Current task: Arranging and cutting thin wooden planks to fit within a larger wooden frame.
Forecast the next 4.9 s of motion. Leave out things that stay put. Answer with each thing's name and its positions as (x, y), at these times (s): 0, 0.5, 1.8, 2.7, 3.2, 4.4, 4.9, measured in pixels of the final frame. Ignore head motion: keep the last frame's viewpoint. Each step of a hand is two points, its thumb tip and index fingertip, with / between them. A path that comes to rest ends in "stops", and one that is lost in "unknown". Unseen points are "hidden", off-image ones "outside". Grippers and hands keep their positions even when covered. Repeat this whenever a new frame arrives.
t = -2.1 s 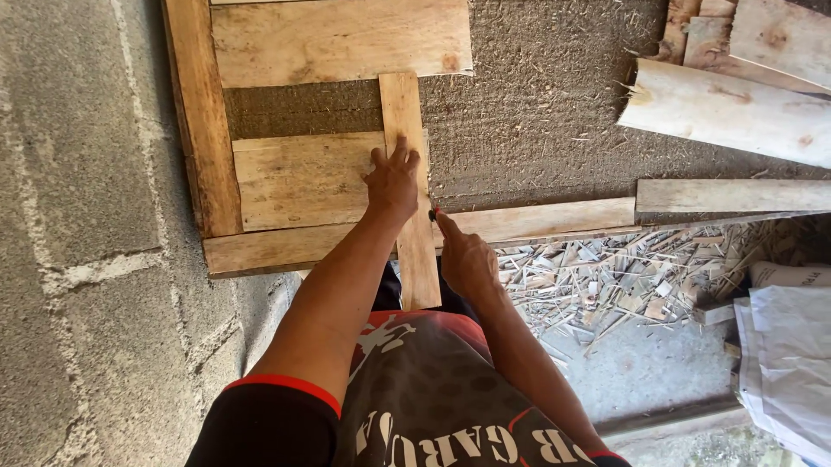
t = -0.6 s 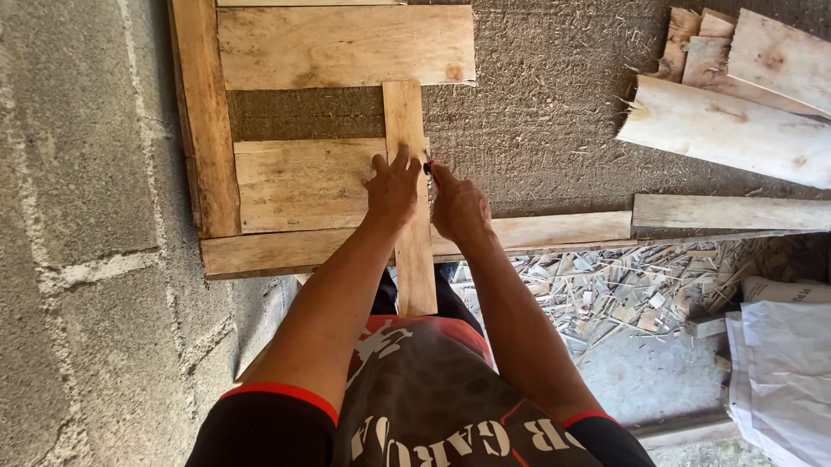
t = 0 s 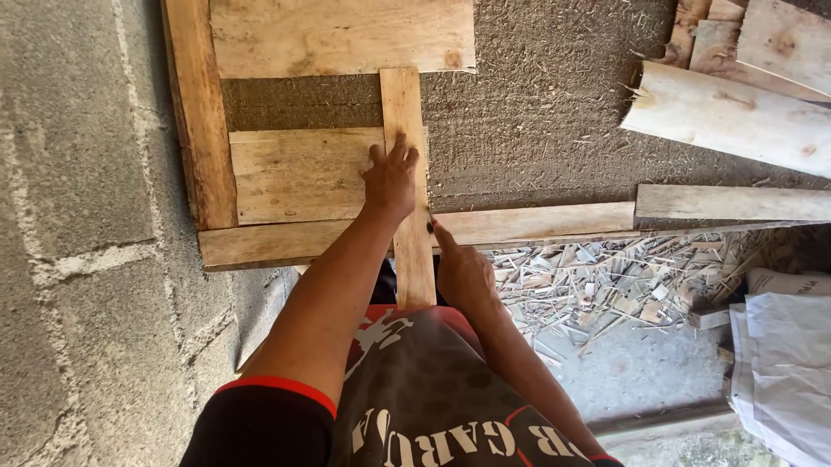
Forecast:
narrow wooden strip: (412, 189) (413, 190) (601, 55) (594, 53) stops
red utility knife: (434, 233) (454, 237) (612, 110) (608, 128) stops
small wood offcut: hidden hidden hidden hidden (447, 122) hidden (496, 100)
left hand: (400, 195)/(411, 151) (394, 198)/(410, 148) (389, 176)/(393, 156) (392, 178)/(396, 153) (392, 178)/(394, 148) (392, 176)/(393, 146) (385, 173)/(367, 137)
right hand: (444, 254)/(436, 222) (438, 270)/(438, 260) (582, 139)/(590, 134) (431, 135)/(450, 134) (443, 125)/(446, 125) (465, 123)/(466, 128) (436, 154)/(446, 141)

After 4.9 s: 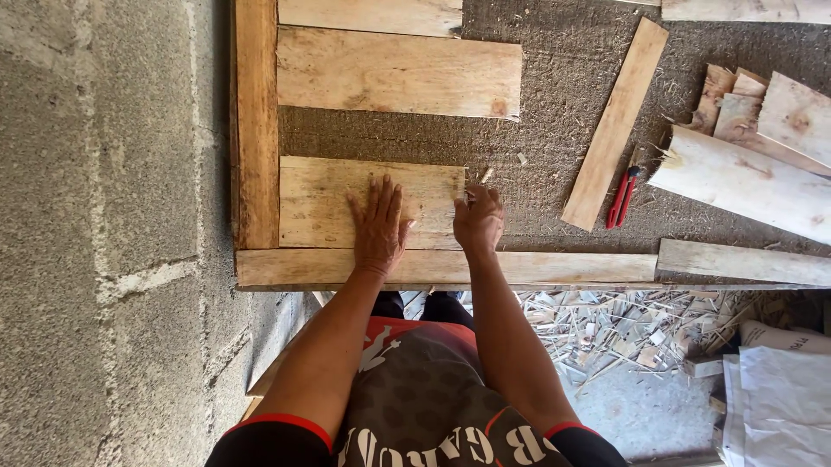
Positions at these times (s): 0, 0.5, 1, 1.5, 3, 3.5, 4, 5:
right hand: (461, 203)/(470, 191) (465, 193)/(469, 193) (467, 197)/(468, 191) (470, 202)/(470, 190) (479, 187)/(475, 185) (466, 201)/(475, 197) (466, 191)/(471, 193) (622, 204)/(636, 204)

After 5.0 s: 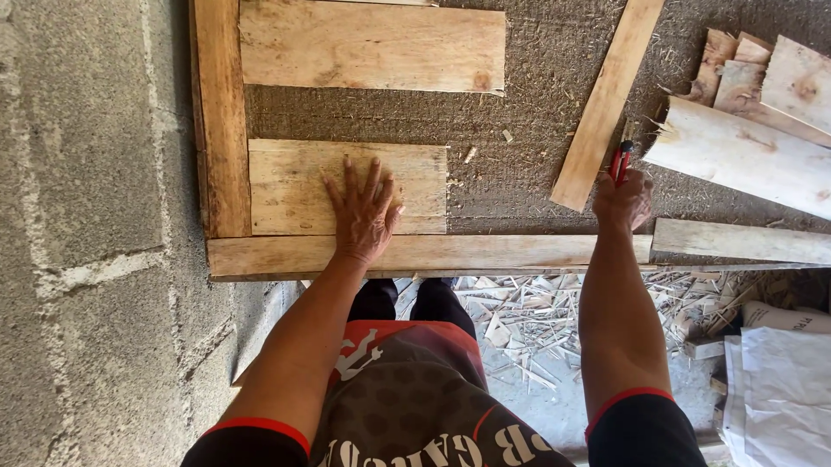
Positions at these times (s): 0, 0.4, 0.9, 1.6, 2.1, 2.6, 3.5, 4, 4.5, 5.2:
red utility knife: (621, 163) (642, 172) (447, 191) (439, 187) (437, 186) (436, 184) (437, 231) (446, 192) (438, 182) (435, 187)
left hand: (400, 206)/(387, 171) (403, 204)/(396, 176) (411, 208)/(393, 179) (412, 209)/(404, 170) stops
right hand: (609, 179)/(623, 178) (623, 196)/(645, 181) (453, 206)/(455, 172) (451, 211)/(450, 170) (449, 212)/(447, 169) (446, 207)/(447, 169) (450, 252)/(447, 216) (458, 207)/(455, 179) (454, 199)/(448, 168) (455, 209)/(445, 173)

